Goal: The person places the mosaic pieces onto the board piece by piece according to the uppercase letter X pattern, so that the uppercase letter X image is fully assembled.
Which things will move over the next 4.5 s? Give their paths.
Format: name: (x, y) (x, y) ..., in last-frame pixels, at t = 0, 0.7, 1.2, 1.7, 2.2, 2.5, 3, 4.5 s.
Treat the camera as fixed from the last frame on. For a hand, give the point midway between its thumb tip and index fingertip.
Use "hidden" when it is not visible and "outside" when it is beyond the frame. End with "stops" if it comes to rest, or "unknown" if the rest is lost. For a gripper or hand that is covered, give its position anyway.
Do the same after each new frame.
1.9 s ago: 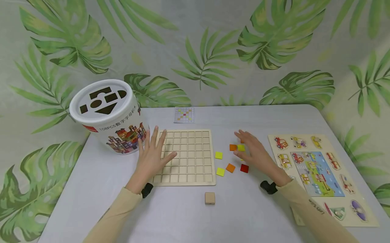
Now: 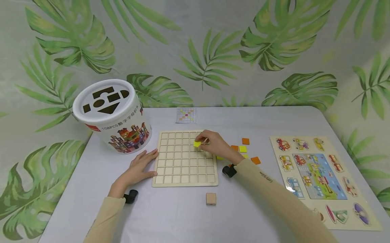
yellow square tile: (197, 144) (171, 140) stops
orange square tile: (235, 148) (235, 148) (235, 148) (235, 148) (235, 148) (234, 148) (231, 146) (200, 140)
right hand: (200, 144) (175, 140) (175, 140) (190, 137) (234, 142) (237, 148) (233, 146) (208, 138)

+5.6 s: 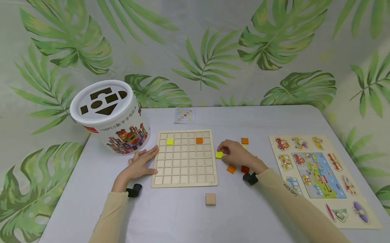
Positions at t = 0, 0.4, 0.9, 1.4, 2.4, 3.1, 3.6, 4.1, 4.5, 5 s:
yellow square tile: (219, 155) (205, 149) (182, 147) (177, 148) stops
orange square tile: (245, 141) (245, 141) (245, 141) (245, 141) (245, 141) (242, 139) (213, 141) (192, 147) stops
right hand: (222, 154) (208, 149) (186, 147) (181, 148) (243, 138) (244, 139) (214, 140) (193, 147) (194, 147) (214, 142)

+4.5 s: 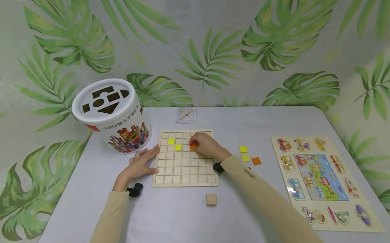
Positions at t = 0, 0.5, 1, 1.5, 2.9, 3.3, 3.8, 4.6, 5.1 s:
red square tile: (249, 168) (249, 168) (249, 168) (246, 169) (186, 153) stops
orange square tile: (257, 161) (257, 161) (257, 161) (257, 161) (257, 161) (257, 161) (257, 161) (256, 161) (240, 157)
right hand: (196, 147) (215, 142) (243, 160) (247, 170) (188, 154) (189, 152) (226, 145) (258, 161) (241, 157)

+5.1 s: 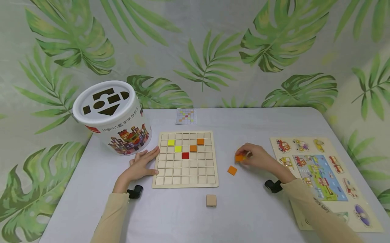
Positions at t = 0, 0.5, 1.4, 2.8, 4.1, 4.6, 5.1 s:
orange square tile: (239, 158) (193, 162) (178, 163) stops
yellow square tile: (245, 159) (245, 159) (245, 159) (242, 159) (193, 163) stops
right hand: (240, 158) (195, 162) (181, 162) (243, 159) (202, 160) (233, 167) (231, 169)

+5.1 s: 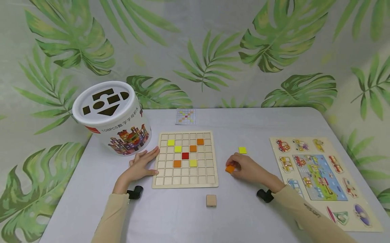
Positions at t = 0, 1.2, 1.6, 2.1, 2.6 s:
orange square tile: (230, 169) (168, 172) stops
right hand: (231, 169) (171, 172) (173, 168) (219, 150) unknown

